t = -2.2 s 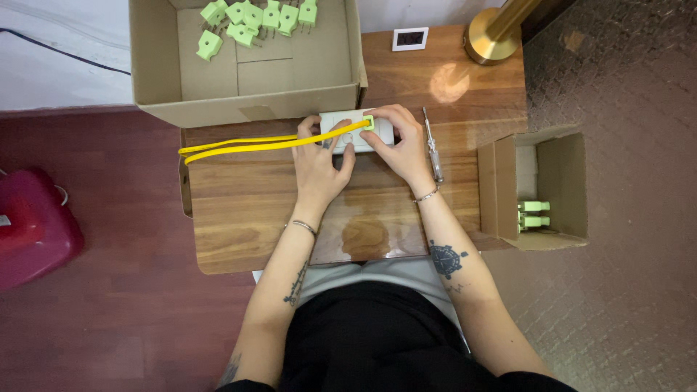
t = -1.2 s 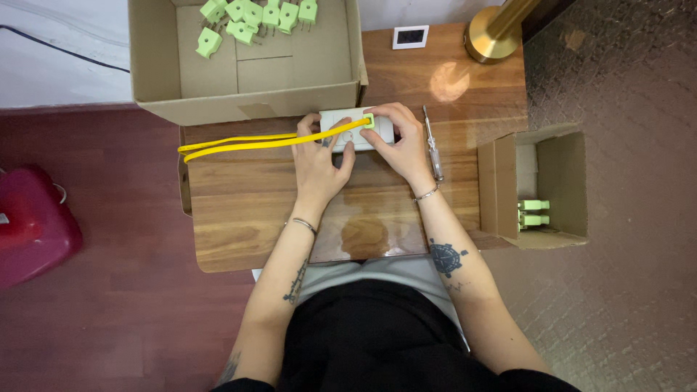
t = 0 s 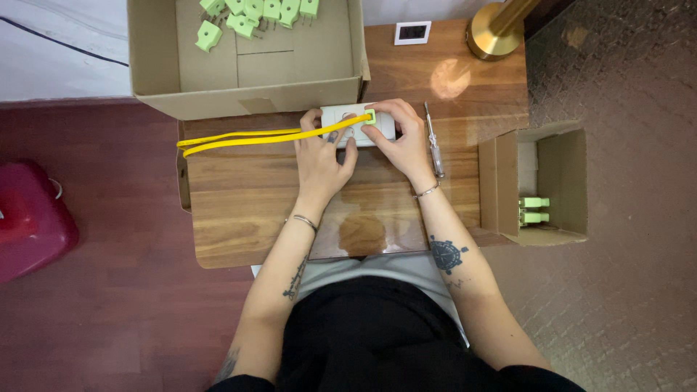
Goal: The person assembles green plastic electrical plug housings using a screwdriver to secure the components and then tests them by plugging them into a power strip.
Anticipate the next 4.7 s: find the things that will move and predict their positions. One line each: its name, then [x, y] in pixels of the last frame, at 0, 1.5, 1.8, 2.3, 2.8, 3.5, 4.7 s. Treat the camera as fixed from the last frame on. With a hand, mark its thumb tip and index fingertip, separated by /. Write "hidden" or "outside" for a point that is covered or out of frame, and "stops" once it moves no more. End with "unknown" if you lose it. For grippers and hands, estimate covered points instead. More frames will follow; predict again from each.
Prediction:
left hand: [353, 141]/[354, 115] [348, 130]/[335, 117] [349, 130]/[337, 115] [349, 131]/[340, 116] [354, 132]/[340, 114] [370, 145]/[351, 113] [370, 146]/[353, 112]

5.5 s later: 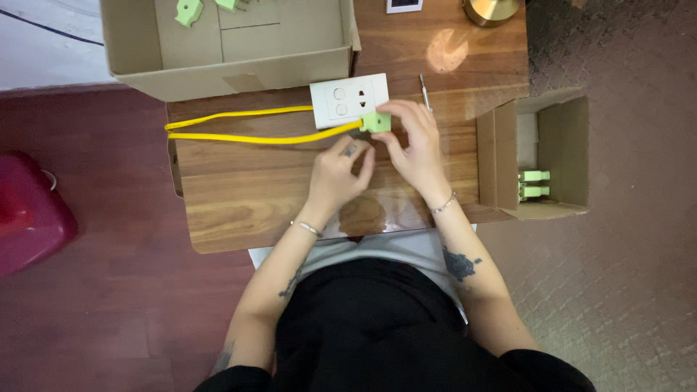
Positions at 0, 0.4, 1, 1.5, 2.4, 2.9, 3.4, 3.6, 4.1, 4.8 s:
green plug with yellow cable: [377, 122] [379, 152] [380, 153] [379, 154] [378, 154] [378, 154] [378, 153] [377, 154] stops
clear-handled screwdriver: [426, 101] [426, 101] [426, 101] [425, 114] [398, 128] [396, 128] [389, 126] [387, 127] [380, 136] [392, 138]
left hand: [371, 154]/[372, 151] [378, 171]/[379, 164] [379, 164]/[376, 148] stops
right hand: [372, 133]/[377, 110] [379, 163]/[380, 143] [399, 150]/[405, 139] [424, 131]/[440, 132] [391, 134]/[409, 129] [389, 133]/[407, 131] [382, 131]/[402, 131] [380, 135]/[397, 133] [375, 148]/[375, 143] [379, 153]/[393, 138]

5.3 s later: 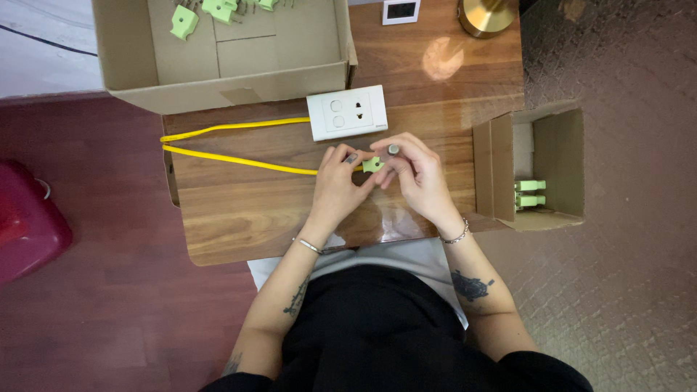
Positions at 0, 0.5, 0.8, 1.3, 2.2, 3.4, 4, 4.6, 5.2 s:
right hand: [392, 152]/[375, 147] [368, 165]/[387, 153] [388, 153]/[377, 145] [372, 169]/[382, 156] [375, 167]/[382, 155] [388, 159]/[375, 141] [376, 171]/[383, 159] [371, 178]/[380, 150] [394, 160]/[374, 147]

